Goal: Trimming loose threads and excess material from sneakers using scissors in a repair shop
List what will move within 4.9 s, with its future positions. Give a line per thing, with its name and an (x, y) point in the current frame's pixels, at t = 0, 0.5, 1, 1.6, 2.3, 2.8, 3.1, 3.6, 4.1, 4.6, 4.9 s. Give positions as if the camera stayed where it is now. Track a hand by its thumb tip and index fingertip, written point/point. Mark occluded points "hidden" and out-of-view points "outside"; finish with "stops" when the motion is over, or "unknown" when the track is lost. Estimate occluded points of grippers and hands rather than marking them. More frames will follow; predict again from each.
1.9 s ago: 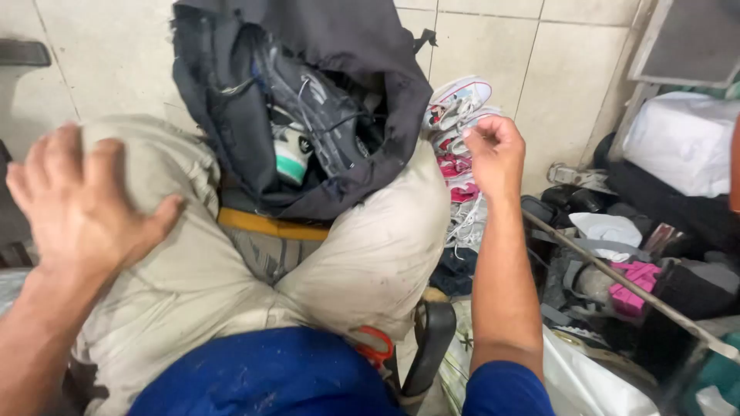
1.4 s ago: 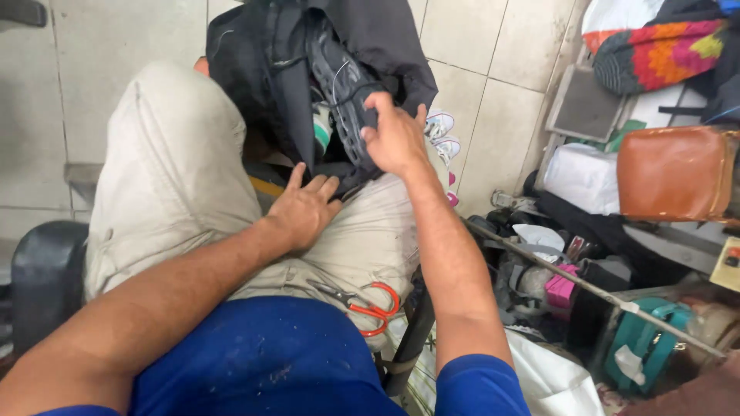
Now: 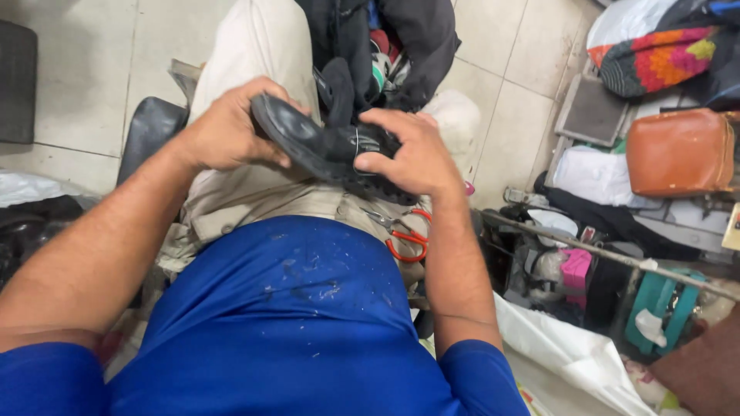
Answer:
black sneaker: (330, 148) (336, 136) (331, 128) (247, 96) (192, 68) (182, 63) (184, 63) (234, 96) (247, 105) (253, 111) (241, 104)
orange-handled scissors: (399, 231) (399, 231) (399, 231) (399, 231) (410, 229) (376, 142) (353, 121) (354, 122) (355, 111) (346, 104) (379, 110)
loose white thread: (356, 141) (559, 105) hidden hidden hidden hidden hidden hidden hidden hidden hidden
left hand: (286, 166)/(289, 112) (269, 103)/(279, 90) (236, 95)/(248, 79) (276, 70)/(303, 66) (305, 94)/(300, 100) (285, 73)/(278, 87) (288, 73)/(284, 85) (249, 53)/(266, 62) (274, 74)/(284, 76) (282, 67)/(280, 73) (260, 50)/(270, 55)
right hand: (356, 161)/(361, 119) (562, 120)/(552, 128) (383, 178)/(424, 139) (326, 149)/(339, 106) (418, 241)/(410, 221) (371, 161)/(377, 130) (359, 137)/(355, 112) (357, 141)/(358, 116) (353, 134)/(355, 109) (356, 118)/(343, 95) (370, 114)/(364, 81)

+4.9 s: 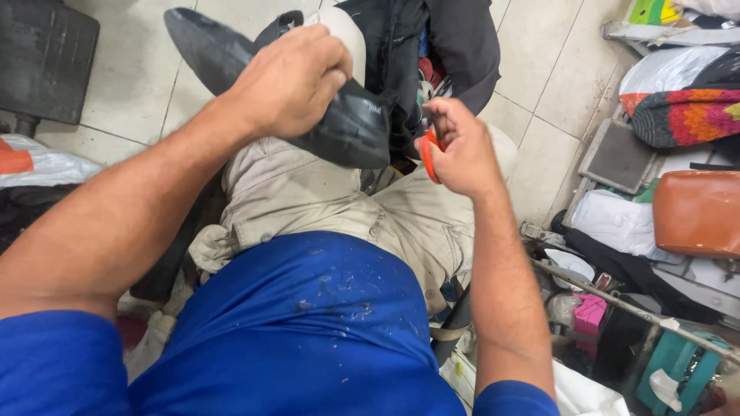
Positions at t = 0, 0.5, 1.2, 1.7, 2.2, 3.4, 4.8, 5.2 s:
black sneaker: (306, 121) (312, 165) (288, 164) (307, 142) (318, 137) (331, 146) (315, 128) (357, 126)
orange-handled scissors: (429, 139) (409, 174) (394, 112) (384, 80) (386, 85) (390, 123) (426, 263) (426, 263)
left hand: (335, 74)/(342, 79) (303, 182)/(304, 158) (348, 136)/(328, 118) (347, 86)/(345, 81) (341, 90)/(339, 91) (337, 85)/(336, 60) (300, 72)/(295, 43) (355, 63)/(363, 53)
right hand: (422, 143)/(422, 112) (383, 179)/(400, 159) (365, 122)/(387, 101) (372, 103)/(378, 62) (370, 101)/(382, 69) (423, 127)/(416, 113) (421, 215)/(433, 169) (454, 116)/(472, 76)

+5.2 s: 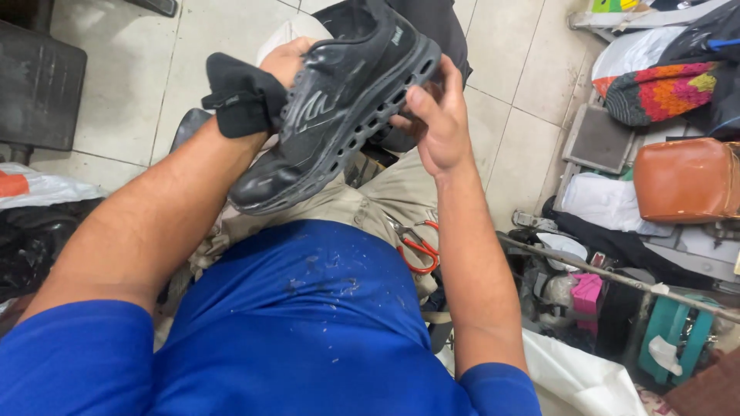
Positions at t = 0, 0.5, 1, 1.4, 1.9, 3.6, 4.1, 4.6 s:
black sneaker: (330, 116) (345, 141) (352, 69) (380, 99) (374, 120) (477, 191) (524, 208) (513, 193)
left hand: (324, 60)/(331, 51) (325, 97)/(329, 86) (382, 173)/(378, 175) (381, 197)/(375, 193) (328, 168)/(347, 103) unknown
right hand: (412, 90)/(428, 57) (403, 95)/(409, 86) (414, 134)/(388, 109) (383, 177)/(369, 124) (377, 170)/(366, 116) (477, 198)/(479, 203) (511, 212)/(531, 220) (480, 175)/(487, 165)

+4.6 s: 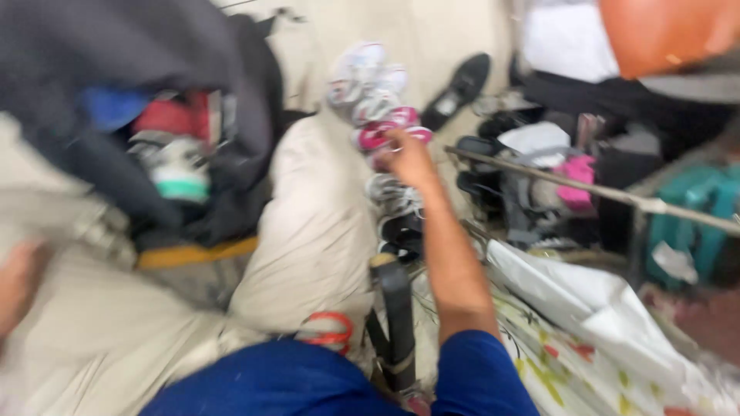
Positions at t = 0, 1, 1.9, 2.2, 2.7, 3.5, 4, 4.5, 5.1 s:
black sneaker: hidden hidden (107, 80) (153, 228) (152, 376) (192, 332) (180, 344) (174, 351) (167, 362)
orange-handled scissors: (324, 332) (324, 332) (324, 332) (324, 332) (324, 332) (311, 348) (257, 369) (230, 346) (252, 361)
black backpack: (145, 116) (190, 105) (112, 122) (154, 204) stops
left hand: (45, 249)/(50, 231) (81, 239)/(45, 196) (125, 202)/(76, 168) (140, 272)/outside outside (175, 345)/(185, 324) (140, 339)/(145, 337) (148, 348)/(151, 347) (120, 352)/(123, 356)
right hand: (380, 157)/(384, 134) (187, 41)/(204, 27) (169, 99)/(183, 91) (257, 242)/(267, 217) (311, 319)/(295, 289) (327, 400)/(305, 374) outside/(243, 409) (225, 397)/(217, 376) outside/(236, 394)

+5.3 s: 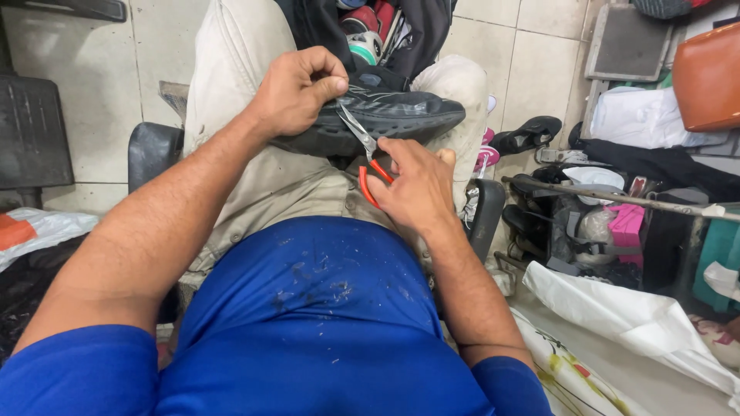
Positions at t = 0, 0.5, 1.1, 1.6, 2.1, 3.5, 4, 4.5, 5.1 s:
black sneaker: (361, 116) (360, 116) (360, 116) (238, 76) (255, 90) (251, 84) (257, 90) (273, 94) (264, 90)
orange-handled scissors: (370, 153) (368, 150) (403, 193) (321, 117) (320, 109) (330, 137) (320, 134) (334, 127) (344, 147)
left hand: (343, 82)/(341, 85) (342, 85)/(340, 88) (319, 139)/(302, 106) (284, 189)/(272, 171) (231, 92)/(251, 80) (247, 106)/(248, 106) (257, 112)/(255, 109) (264, 130)/(268, 115) (244, 119)/(258, 127)
right hand: (370, 177)/(378, 146) (366, 167)/(375, 144) (391, 189)/(399, 167) (288, 130)/(308, 95) (283, 120)/(301, 95) (338, 147)/(337, 125) (335, 121)/(322, 116) (309, 143)/(325, 123) (363, 152)/(358, 131)

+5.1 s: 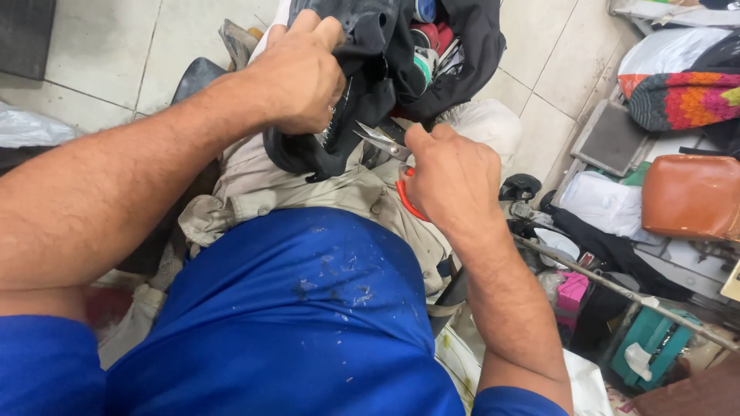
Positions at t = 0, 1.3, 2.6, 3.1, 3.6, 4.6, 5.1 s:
black sneaker: (349, 81) (350, 88) (390, 93) (366, 89) (371, 91) (602, 159) (518, 169)
orange-handled scissors: (401, 159) (392, 157) (423, 241) stops
left hand: (320, 102)/(327, 113) (322, 106)/(323, 100) (363, 88)/(402, 68) (341, 74)/(377, 47) (347, 85)/(377, 61) (535, 137)/(553, 112) (467, 219)/(493, 189)
right hand: (422, 172)/(427, 152) (421, 174)/(418, 158) (387, 115)/(392, 133) (390, 105)/(391, 103) (413, 98)/(411, 100) (556, 188)/(572, 189) (504, 180)/(510, 180)

